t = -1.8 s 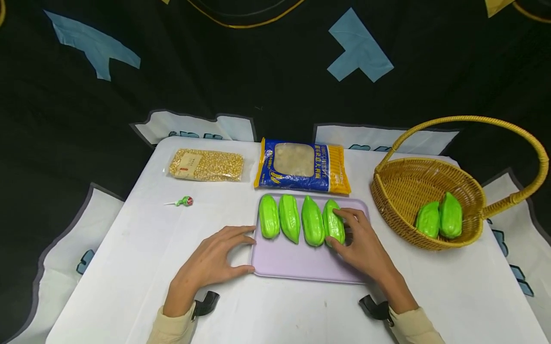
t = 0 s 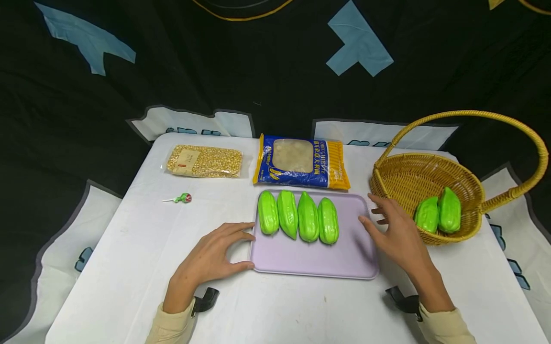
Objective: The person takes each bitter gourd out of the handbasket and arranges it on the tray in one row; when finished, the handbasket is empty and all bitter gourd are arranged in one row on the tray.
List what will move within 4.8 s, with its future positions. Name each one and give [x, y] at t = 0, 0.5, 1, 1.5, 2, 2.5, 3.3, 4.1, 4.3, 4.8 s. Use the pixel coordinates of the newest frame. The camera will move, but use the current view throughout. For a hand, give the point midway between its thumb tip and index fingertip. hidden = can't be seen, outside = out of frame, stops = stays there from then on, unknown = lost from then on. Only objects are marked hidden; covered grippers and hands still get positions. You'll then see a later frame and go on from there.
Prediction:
green bitter gourd: [427, 216] [427, 216] [426, 212] [426, 212] [421, 210] [422, 205] [427, 198] [392, 205] [384, 205] [362, 213]
right hand: [357, 207] [397, 195] [413, 198] [415, 203] [411, 205] [412, 200] [417, 189] [382, 200] [375, 201] [352, 207]

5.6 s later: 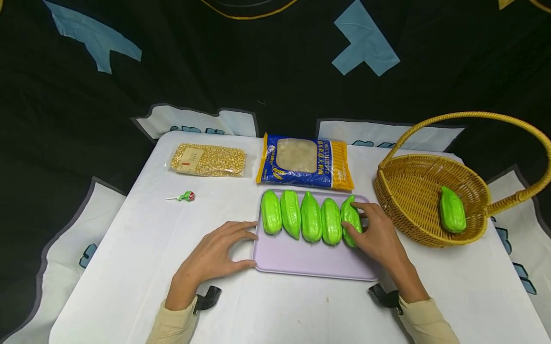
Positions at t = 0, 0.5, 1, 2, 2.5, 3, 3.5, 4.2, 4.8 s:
green bitter gourd: [452, 210] [452, 210] [452, 210] [452, 210] [447, 205] [448, 205] [451, 203] [442, 202] [436, 201]
right hand: [341, 213] [338, 214] [340, 213] [396, 197] [420, 197] [428, 197] [434, 199] [432, 195] [427, 195]

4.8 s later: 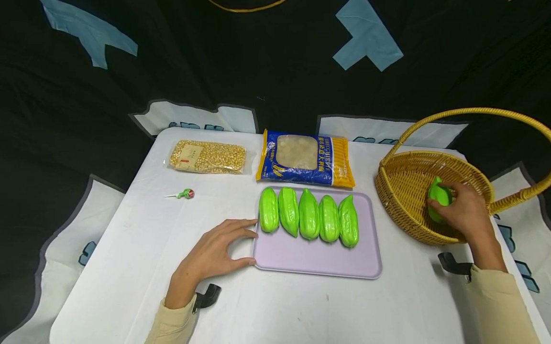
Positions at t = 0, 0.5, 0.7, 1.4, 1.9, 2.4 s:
green bitter gourd: [439, 200] [438, 195] [436, 192] [419, 200] [399, 209] [377, 219]
right hand: [429, 193] [427, 187] [425, 187] [405, 197] [387, 209] [367, 216]

